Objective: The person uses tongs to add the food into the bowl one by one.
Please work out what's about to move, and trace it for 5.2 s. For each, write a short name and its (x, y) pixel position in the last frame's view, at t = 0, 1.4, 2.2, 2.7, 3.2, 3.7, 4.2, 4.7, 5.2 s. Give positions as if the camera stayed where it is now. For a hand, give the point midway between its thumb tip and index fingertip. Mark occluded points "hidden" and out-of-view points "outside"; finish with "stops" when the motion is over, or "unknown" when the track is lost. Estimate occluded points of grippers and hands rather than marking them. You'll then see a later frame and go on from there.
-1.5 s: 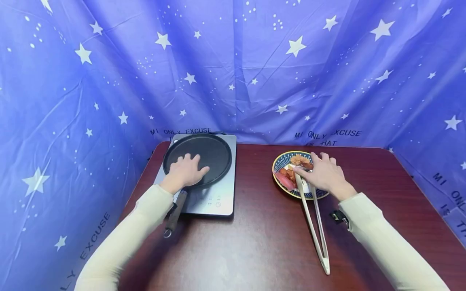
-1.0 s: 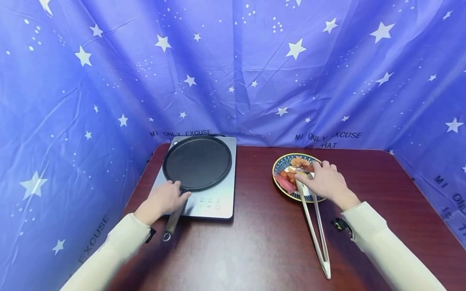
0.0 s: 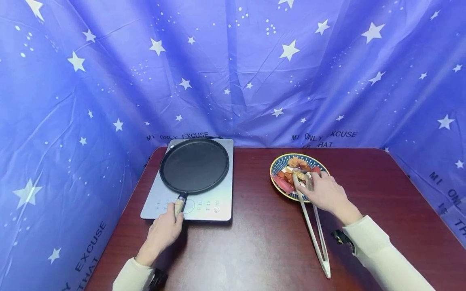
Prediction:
cream and steel tongs: (313, 224) (312, 218) (314, 213) (319, 208) (317, 202) (312, 196) (312, 192) (312, 191) (313, 184)
right hand: (310, 182) (322, 235) (327, 232) (338, 226) (337, 217) (332, 210) (333, 208) (334, 206) (334, 202)

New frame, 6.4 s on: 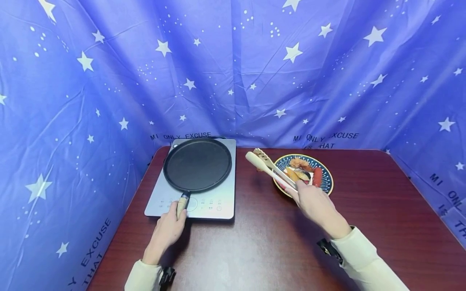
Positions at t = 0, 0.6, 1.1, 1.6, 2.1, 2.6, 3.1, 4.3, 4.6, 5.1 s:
cream and steel tongs: (280, 176) (252, 174) (232, 175) (221, 179) (218, 177) (214, 174) (210, 171) (205, 167) (204, 165) (202, 163)
orange-brown chicken drumstick: (258, 165) (232, 166) (214, 169) (204, 174) (203, 173) (199, 172) (197, 169) (192, 165) (191, 163) (189, 162)
right hand: (299, 191) (273, 189) (254, 189) (241, 190) (238, 187) (231, 184) (227, 181) (221, 174) (219, 172) (216, 170)

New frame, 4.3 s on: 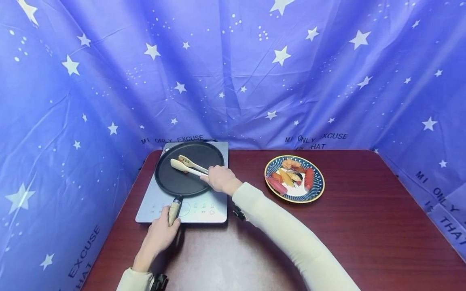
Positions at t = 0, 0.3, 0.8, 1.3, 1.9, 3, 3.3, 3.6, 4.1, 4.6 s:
cream and steel tongs: (197, 170) (196, 168) (194, 166) (191, 166) (194, 164) (249, 162) (271, 169) (286, 179) (301, 192) (305, 195)
orange-brown chicken drumstick: (183, 168) (182, 167) (180, 166) (177, 165) stops
right hand: (213, 177) (211, 175) (208, 173) (206, 172) (209, 170) (270, 175) (292, 182) (308, 193) (323, 206) (326, 209)

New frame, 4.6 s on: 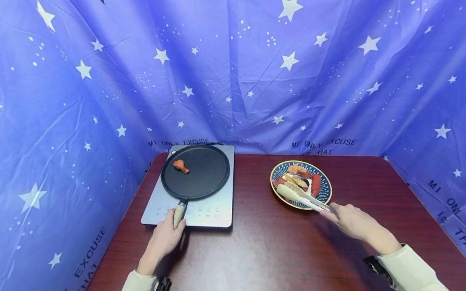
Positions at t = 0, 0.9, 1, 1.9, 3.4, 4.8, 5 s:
cream and steel tongs: (312, 201) (313, 200) (314, 199) (316, 196) (315, 191) (264, 175) (256, 174)
pink slice of meat: (282, 187) (282, 185) (282, 184) (283, 178) (281, 172) (229, 162) (221, 162)
right hand: (333, 216) (336, 214) (338, 213) (339, 210) (339, 205) (288, 188) (281, 186)

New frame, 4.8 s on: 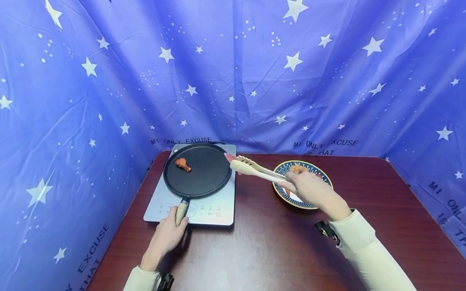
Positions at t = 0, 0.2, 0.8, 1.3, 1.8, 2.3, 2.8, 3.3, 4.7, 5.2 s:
cream and steel tongs: (267, 174) (259, 174) (242, 174) (239, 174) (232, 173) (230, 172) (224, 171) (222, 170) (214, 165) (213, 164)
pink slice of meat: (233, 161) (224, 161) (210, 163) (209, 164) (203, 163) (203, 163) (199, 161) (198, 160) (195, 157) (195, 156)
right hand: (290, 187) (283, 186) (264, 184) (258, 184) (251, 182) (248, 181) (242, 179) (239, 177) (230, 172) (229, 170)

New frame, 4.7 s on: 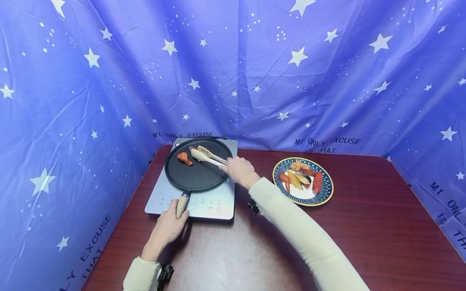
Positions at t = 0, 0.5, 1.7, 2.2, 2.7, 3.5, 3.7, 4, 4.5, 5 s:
cream and steel tongs: (216, 160) (214, 159) (211, 157) (213, 157) (228, 161) (281, 171) (288, 175) (297, 181) (309, 193) (307, 193)
right hand: (231, 168) (230, 166) (226, 165) (230, 166) (246, 170) (297, 183) (304, 186) (314, 192) (326, 206) (325, 208)

